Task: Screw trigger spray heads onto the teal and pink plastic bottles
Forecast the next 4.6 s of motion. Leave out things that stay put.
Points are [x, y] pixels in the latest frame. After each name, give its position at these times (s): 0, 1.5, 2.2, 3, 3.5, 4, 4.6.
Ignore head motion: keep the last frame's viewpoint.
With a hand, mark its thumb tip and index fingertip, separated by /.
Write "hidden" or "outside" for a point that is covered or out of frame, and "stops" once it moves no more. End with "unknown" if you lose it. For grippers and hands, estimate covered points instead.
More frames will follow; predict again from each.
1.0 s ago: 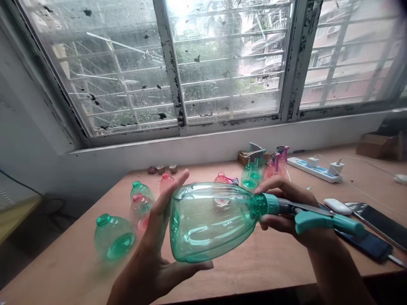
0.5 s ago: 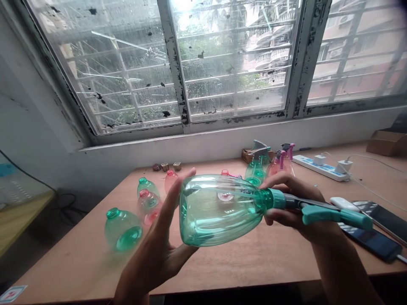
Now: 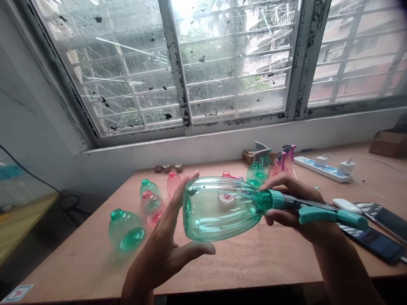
teal plastic bottle: [224, 208] [222, 198] [222, 196] [221, 204] [220, 198] stops
teal and grey trigger spray head: [317, 211] [311, 208] [310, 206] [306, 207] [304, 208] [306, 209] [306, 213]
left hand: [213, 248]/[189, 179] [214, 222]/[182, 176] [217, 221]/[184, 174] [223, 234]/[190, 175] [214, 223]/[186, 175] [209, 218]/[188, 176] [214, 221]/[183, 172]
right hand: [263, 216]/[264, 194] [259, 212]/[260, 194] [259, 209]/[260, 196] [259, 209]/[260, 217] [257, 207]/[260, 212] [259, 205]/[258, 204] [254, 210]/[258, 197]

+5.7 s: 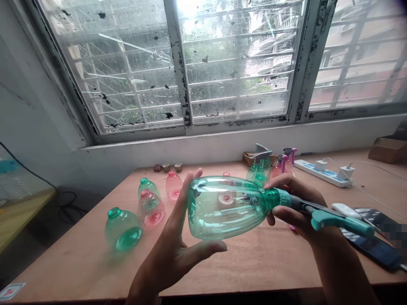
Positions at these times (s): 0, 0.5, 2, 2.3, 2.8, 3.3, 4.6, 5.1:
teal plastic bottle: [229, 207] [225, 203] [223, 206] [221, 212] [225, 206] [222, 202] stops
teal and grey trigger spray head: [326, 214] [314, 218] [316, 218] [313, 221] [325, 221] [317, 218] [309, 216] [309, 215]
left hand: [222, 241]/[191, 175] [224, 237]/[193, 176] [223, 243]/[182, 175] [226, 250]/[188, 175] [208, 224]/[184, 185] [214, 223]/[187, 174] [212, 227]/[184, 174] [213, 231]/[185, 174]
right hand: [269, 210]/[267, 193] [260, 213]/[262, 196] [260, 214]/[264, 194] [259, 216]/[262, 198] [266, 218]/[266, 196] [260, 217]/[262, 198] [259, 212]/[260, 200] [258, 210]/[260, 199]

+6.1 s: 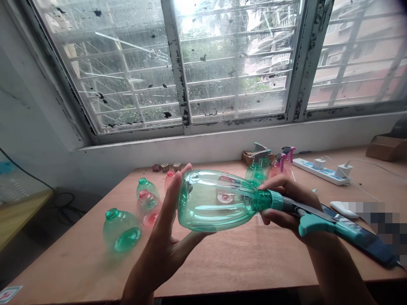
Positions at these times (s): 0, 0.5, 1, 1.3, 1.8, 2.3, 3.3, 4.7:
teal plastic bottle: [219, 200] [220, 202] [218, 202] [215, 200] [215, 200] [216, 201] [220, 199] [221, 190]
teal and grey trigger spray head: [316, 218] [317, 217] [313, 220] [306, 223] [306, 223] [306, 221] [312, 214] [304, 206]
left hand: [208, 226]/[178, 176] [206, 225]/[182, 176] [210, 225]/[181, 174] [216, 232]/[185, 174] [215, 234]/[181, 174] [218, 239]/[181, 173] [204, 224]/[181, 178] [203, 212]/[191, 182]
right hand: [260, 214]/[261, 195] [261, 214]/[262, 195] [256, 217]/[259, 198] [254, 217]/[257, 197] [254, 219]/[257, 199] [253, 219]/[256, 198] [257, 211]/[258, 196] [260, 203]/[258, 193]

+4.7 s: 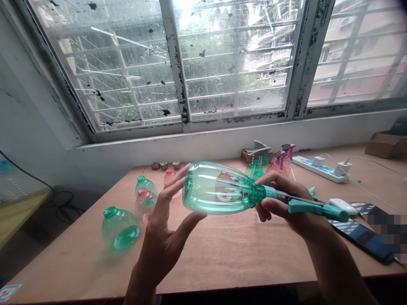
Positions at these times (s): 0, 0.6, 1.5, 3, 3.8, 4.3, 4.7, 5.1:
teal plastic bottle: [219, 188] [221, 185] [219, 182] [234, 188] [232, 183] [234, 190] [230, 192] [233, 187]
teal and grey trigger spray head: [304, 204] [301, 194] [293, 189] [291, 172] [297, 178] [286, 170] [332, 236] [329, 219]
left hand: [201, 210]/[189, 180] [195, 204]/[184, 187] [198, 204]/[187, 174] [212, 219]/[216, 198] [220, 221]/[204, 199] [204, 221]/[214, 207] [187, 213]/[187, 199] [198, 208]/[192, 211]
right hand: [260, 201]/[258, 191] [266, 190]/[259, 188] [260, 185]/[255, 185] [271, 166]/[266, 187] [267, 170]/[271, 193] [265, 169]/[274, 201] [276, 209]/[277, 202] [286, 200]/[280, 195]

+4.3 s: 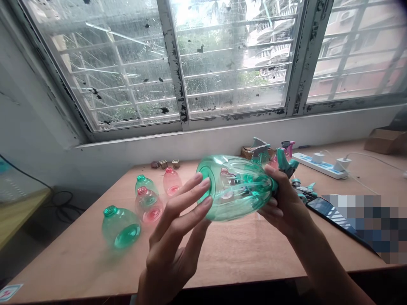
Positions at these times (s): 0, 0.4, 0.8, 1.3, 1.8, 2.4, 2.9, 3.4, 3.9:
teal plastic bottle: [234, 187] [230, 189] [233, 185] [221, 199] [217, 189] [208, 210] [219, 200] [276, 175] [273, 180]
teal and grey trigger spray head: [286, 167] [332, 231] [330, 215] [312, 258] [308, 222] [283, 225] [278, 184] [284, 151] [277, 156]
left hand: [203, 219]/[214, 205] [186, 211]/[186, 197] [197, 206]/[191, 209] [189, 198]/[186, 194] [187, 203]/[177, 178] [179, 189]/[192, 183] [197, 188]/[205, 179] [240, 233]/[241, 223] [222, 230]/[228, 230]
right hand: [265, 166]/[273, 198] [276, 206]/[276, 199] [286, 197]/[280, 192] [255, 223]/[262, 209] [256, 203]/[258, 195] [243, 206]/[242, 205] [251, 186]/[250, 191] [273, 157]/[290, 166] [268, 162]/[283, 169]

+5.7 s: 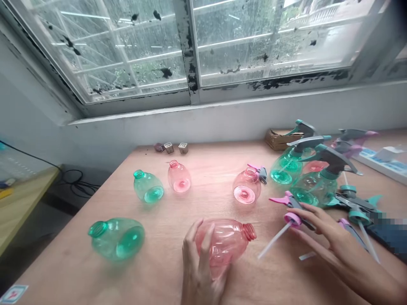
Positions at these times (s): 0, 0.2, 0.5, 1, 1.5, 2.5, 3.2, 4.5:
pink plastic bottle: [224, 242] [225, 245] [238, 251] [252, 264] [242, 255] [254, 272] [254, 277] [251, 273]
pink and grey trigger spray head: [295, 209] [342, 206] [326, 219] [313, 265] [308, 272] [325, 273] [335, 289] [337, 304]
left hand: [219, 252]/[212, 228] [217, 252]/[216, 229] [228, 262]/[238, 243] [239, 285]/[239, 251] [248, 283]/[218, 227] outside/[217, 229] [239, 289]/[235, 244] outside/[225, 234]
right hand: [296, 229]/[288, 214] [326, 227]/[327, 206] [317, 241]/[313, 220] [299, 272]/[302, 261] [287, 283]/[271, 257] [303, 279]/[293, 278] [311, 304]/[294, 272] [294, 291]/[293, 286]

